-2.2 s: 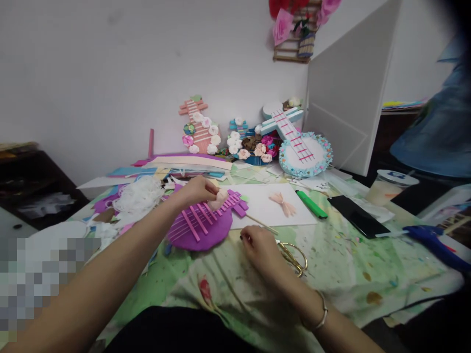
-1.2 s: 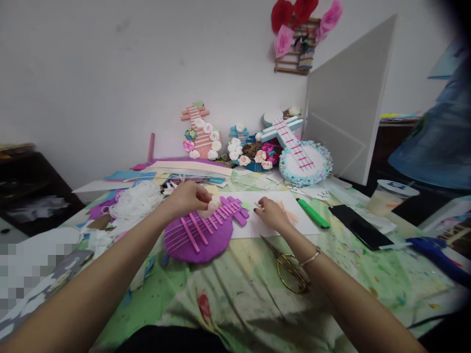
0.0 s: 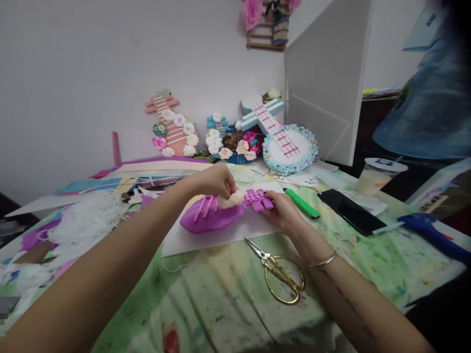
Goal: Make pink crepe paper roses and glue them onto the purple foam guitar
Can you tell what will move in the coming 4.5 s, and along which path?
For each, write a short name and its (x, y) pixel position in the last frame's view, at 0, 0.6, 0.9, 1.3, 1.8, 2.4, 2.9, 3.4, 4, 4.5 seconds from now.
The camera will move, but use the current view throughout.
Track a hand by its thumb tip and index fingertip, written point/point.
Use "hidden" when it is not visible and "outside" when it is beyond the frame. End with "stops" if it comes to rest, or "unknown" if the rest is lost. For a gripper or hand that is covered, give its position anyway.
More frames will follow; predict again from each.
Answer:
purple foam guitar: (216, 212) (214, 216) (215, 222) (210, 206) (213, 217) stops
pale pink crepe paper rose: (233, 198) (230, 203) (230, 211) stops
blue hot glue gun: (425, 227) (425, 227) (425, 227) (425, 227) (425, 227) (425, 225) (372, 229) (307, 235) (252, 236) (249, 235)
left hand: (225, 196)/(232, 198) (224, 202)/(229, 203) (224, 210)/(227, 213) (227, 218)/(226, 226) (230, 216)/(225, 223) (228, 215)/(226, 220) (227, 214)/(230, 215) (225, 212)/(229, 212) stops
right hand: (264, 195)/(265, 194) (260, 195)/(261, 195) (259, 199)/(260, 199) (256, 206)/(254, 200) (279, 202)/(278, 201) (403, 228)/(429, 237) unknown

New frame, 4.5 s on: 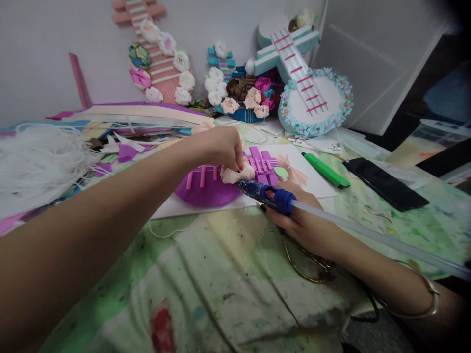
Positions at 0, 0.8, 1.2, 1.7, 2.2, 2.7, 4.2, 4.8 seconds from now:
pale pink crepe paper rose: (238, 173) (238, 173) (239, 174) (242, 179) (245, 182) (243, 177) (249, 173) (252, 160)
blue hot glue gun: (273, 198) (279, 198) (282, 199) (295, 211) (300, 215) (298, 215) (319, 135) (321, 81)
left hand: (234, 170)/(238, 168) (232, 171)/(237, 168) (235, 173)/(239, 171) (239, 175)/(238, 175) (235, 179)/(237, 181) (239, 169)/(242, 170) (192, 182)/(195, 176) (177, 178)/(182, 171)
right hand: (268, 206)/(275, 210) (274, 206)/(278, 209) (277, 208)/(283, 212) (286, 221)/(296, 226) (290, 226)/(293, 226) (290, 228)/(290, 227) (276, 169)/(275, 159) (275, 135)/(274, 126)

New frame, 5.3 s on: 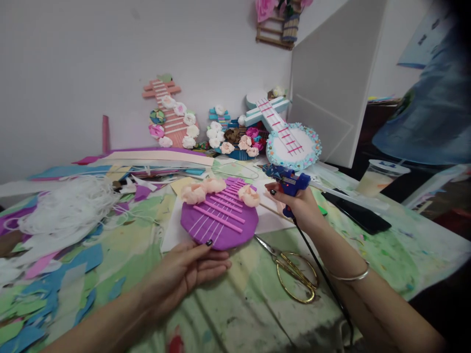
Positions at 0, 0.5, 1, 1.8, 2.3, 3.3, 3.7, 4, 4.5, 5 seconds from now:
blue hot glue gun: (289, 181) (290, 189) (293, 197) (278, 207) (269, 211) (262, 207) (263, 209) (263, 210) (273, 212) (289, 209)
left hand: (214, 247)/(220, 246) (215, 191)/(221, 187) (227, 193)/(248, 194) (233, 193)/(249, 185) (241, 191)/(250, 186) (240, 191)/(247, 191) (240, 191)/(248, 190) (239, 191)/(248, 190) (236, 193)/(246, 195) (234, 196)/(246, 196)
right hand: (272, 194)/(272, 186) (272, 197)/(276, 197) (278, 203)/(282, 215) (268, 218)/(267, 212) (264, 220)/(268, 223) (260, 215)/(260, 215) (260, 216)/(260, 214) (262, 218)/(264, 219) (268, 221)/(270, 220) (280, 220)/(280, 218)

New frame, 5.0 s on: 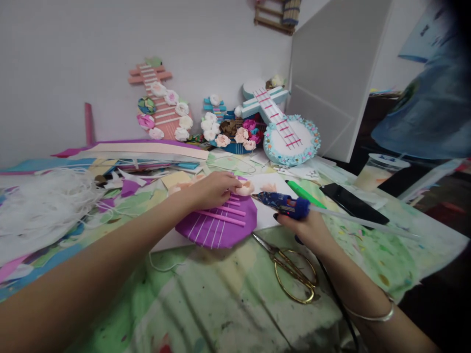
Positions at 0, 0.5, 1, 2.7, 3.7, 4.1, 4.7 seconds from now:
blue hot glue gun: (288, 205) (275, 203) (271, 200) (273, 203) (277, 203) (279, 204) (282, 205)
left hand: (229, 191)/(243, 191) (230, 191)/(243, 188) (230, 191)/(242, 188) (232, 193)/(241, 193) (233, 188)/(246, 185) (230, 191)/(248, 187) (231, 190)/(250, 184)
right hand: (279, 216)/(278, 214) (267, 212)/(264, 204) (264, 210)/(265, 211) (266, 212)/(265, 213) (270, 212)/(267, 203) (271, 213)/(269, 209) (274, 213)/(272, 213)

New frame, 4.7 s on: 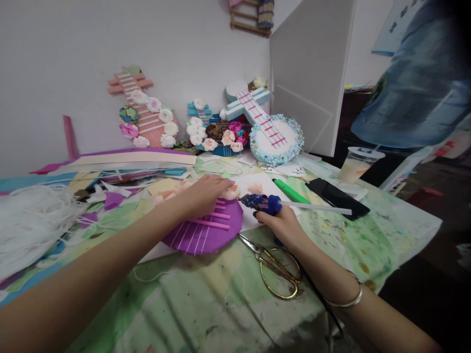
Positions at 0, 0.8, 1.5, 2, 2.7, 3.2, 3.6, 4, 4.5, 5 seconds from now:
purple foam guitar: (205, 217) (203, 214) (206, 222) (201, 219) (183, 227) (168, 235) stops
pale pink crepe paper rose: (230, 191) (225, 188) (196, 191) (175, 200) (174, 205) stops
blue hot glue gun: (265, 204) (277, 197) (279, 196) (289, 189) (233, 198) (181, 206) (173, 202) stops
left hand: (215, 193)/(234, 186) (169, 232)/(165, 224) unknown
right hand: (258, 213)/(257, 213) (266, 203)/(266, 209) (261, 202)/(264, 203) (277, 195)/(276, 199) unknown

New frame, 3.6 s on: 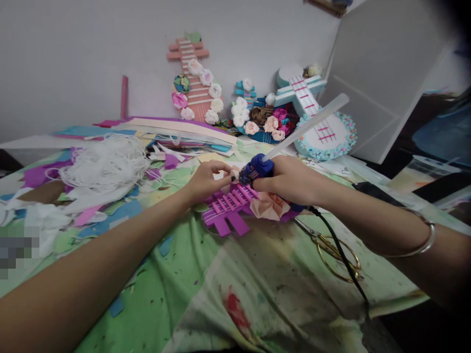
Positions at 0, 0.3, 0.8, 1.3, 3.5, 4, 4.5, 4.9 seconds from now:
blue hot glue gun: (258, 170) (255, 170) (253, 172) (252, 174) (276, 167) (338, 157) (321, 160) (311, 162)
left hand: (234, 177)/(235, 175) (236, 176)/(236, 176) (236, 177)/(236, 176) (236, 177)/(236, 177) (229, 183)/(237, 181) (228, 186)/(239, 185) (233, 183)/(244, 174) (239, 184)/(245, 178)
right hand: (256, 184)/(270, 189) (254, 184)/(264, 190) (254, 186)/(265, 193) (254, 188)/(263, 194) (270, 185)/(281, 190) (310, 173)/(313, 170) unknown

